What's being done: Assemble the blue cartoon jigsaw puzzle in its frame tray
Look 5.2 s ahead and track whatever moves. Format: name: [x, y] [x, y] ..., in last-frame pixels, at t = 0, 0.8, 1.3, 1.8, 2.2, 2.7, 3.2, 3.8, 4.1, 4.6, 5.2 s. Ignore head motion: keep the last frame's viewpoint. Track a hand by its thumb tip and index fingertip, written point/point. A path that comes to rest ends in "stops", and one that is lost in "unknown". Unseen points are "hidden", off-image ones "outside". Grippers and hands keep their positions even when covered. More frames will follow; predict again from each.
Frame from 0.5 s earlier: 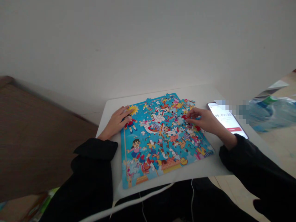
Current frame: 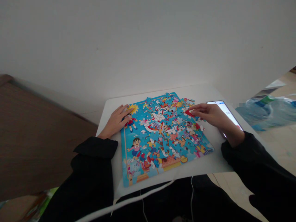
red puzzle piece: [189, 113] [198, 126] [205, 112] [196, 95] [192, 93] stops
white patterned puzzle piece: hidden hidden hidden hidden hidden hidden hidden [171, 109] [172, 108] [191, 100] [193, 99]
right hand: [192, 113]/[189, 111] [198, 130]/[197, 126] [208, 114]/[204, 112] [198, 95]/[194, 95] [194, 93]/[191, 93] [183, 95]/[182, 94] [167, 110]/[163, 108] [171, 112]/[166, 109] [173, 109]/[168, 106] [192, 103]/[191, 99] [191, 103]/[188, 98]

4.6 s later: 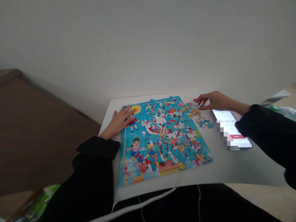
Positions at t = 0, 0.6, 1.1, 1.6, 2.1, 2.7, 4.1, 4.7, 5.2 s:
blue multicolored puzzle piece: hidden hidden hidden hidden hidden hidden [194, 146] [194, 146] [200, 110]
right hand: [197, 108]/[196, 104] [196, 108]/[193, 103] [195, 104]/[194, 106] [198, 102]/[197, 104] [193, 106]/[190, 104] [203, 124]/[205, 119] [192, 141]/[187, 140] [195, 151]/[192, 146] [198, 112]/[198, 111]

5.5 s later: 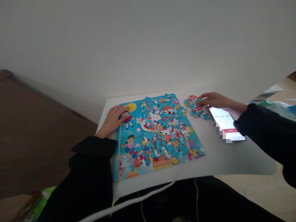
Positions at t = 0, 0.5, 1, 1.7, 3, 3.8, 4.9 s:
left hand: [128, 114]/[129, 109] [127, 115]/[129, 109] [128, 115]/[129, 109] [128, 115]/[129, 109] [128, 115]/[129, 109] [127, 113]/[127, 108] [153, 163]/[151, 154]
right hand: [196, 103]/[197, 103] [194, 102]/[199, 103] [169, 107]/[168, 97] [179, 103]/[178, 105] [193, 96]/[188, 98] [174, 127]/[168, 124] [181, 145]/[177, 138]

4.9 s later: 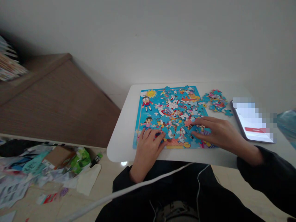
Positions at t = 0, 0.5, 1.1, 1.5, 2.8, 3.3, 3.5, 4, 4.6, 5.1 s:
turquoise puzzle piece: hidden hidden [194, 130] [193, 127] [215, 104] [215, 101] hidden hidden hidden hidden
left hand: [165, 142]/[165, 135] [179, 144]/[177, 138] [186, 141]/[189, 132] [190, 140]/[196, 133] [197, 143]/[196, 133] [193, 139]/[196, 135] [199, 145]/[198, 133] [202, 149]/[199, 134] [202, 149]/[201, 135] [202, 150]/[201, 135]
right hand: [194, 132]/[191, 125] [200, 139]/[199, 134] [195, 136]/[192, 126] [194, 134]/[186, 121] [212, 106]/[211, 104] [216, 97]/[216, 94] [201, 95]/[198, 93] [170, 100]/[169, 96] [173, 96]/[172, 94] [165, 92]/[167, 92]

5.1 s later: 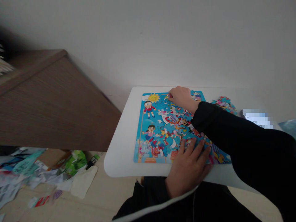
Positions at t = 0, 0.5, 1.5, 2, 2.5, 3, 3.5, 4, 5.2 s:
red and blue puzzle piece: hidden hidden [157, 110] [150, 111] [186, 110] hidden hidden hidden hidden
left hand: [213, 167]/[211, 149] [212, 168]/[211, 150] [213, 168]/[211, 151] [212, 169]/[211, 152] [212, 168]/[211, 152] [207, 163]/[206, 151] [207, 162]/[205, 150] [206, 162]/[205, 150] [207, 162]/[209, 150]
right hand: [170, 97]/[172, 97] [172, 101]/[173, 99] [157, 109]/[156, 108] [151, 112]/[151, 110] [187, 113]/[182, 111] [202, 123]/[194, 117] [199, 129]/[197, 125] [205, 124]/[199, 117] [200, 128]/[195, 125]

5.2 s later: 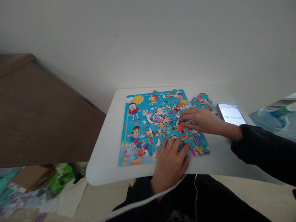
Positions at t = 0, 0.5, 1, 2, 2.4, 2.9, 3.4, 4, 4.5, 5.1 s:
blue and pink puzzle piece: hidden hidden hidden hidden hidden hidden [141, 144] [140, 143] [137, 144] [131, 116]
left hand: [189, 157]/[191, 145] [170, 153]/[163, 138] [167, 157]/[163, 141] [158, 165]/[154, 147] [145, 168]/[142, 151] [142, 165]/[140, 150] [135, 150]/[132, 141] [136, 146]/[138, 140] [139, 149]/[137, 143] [131, 114]/[131, 115]
right hand: [182, 125]/[178, 123] [169, 123]/[162, 121] [167, 115]/[163, 111] [179, 139]/[169, 134] [178, 140]/[167, 136] [189, 149]/[177, 146] [146, 146]/[150, 141] [154, 140]/[153, 134] [155, 141]/[153, 139] [146, 125]/[145, 123]

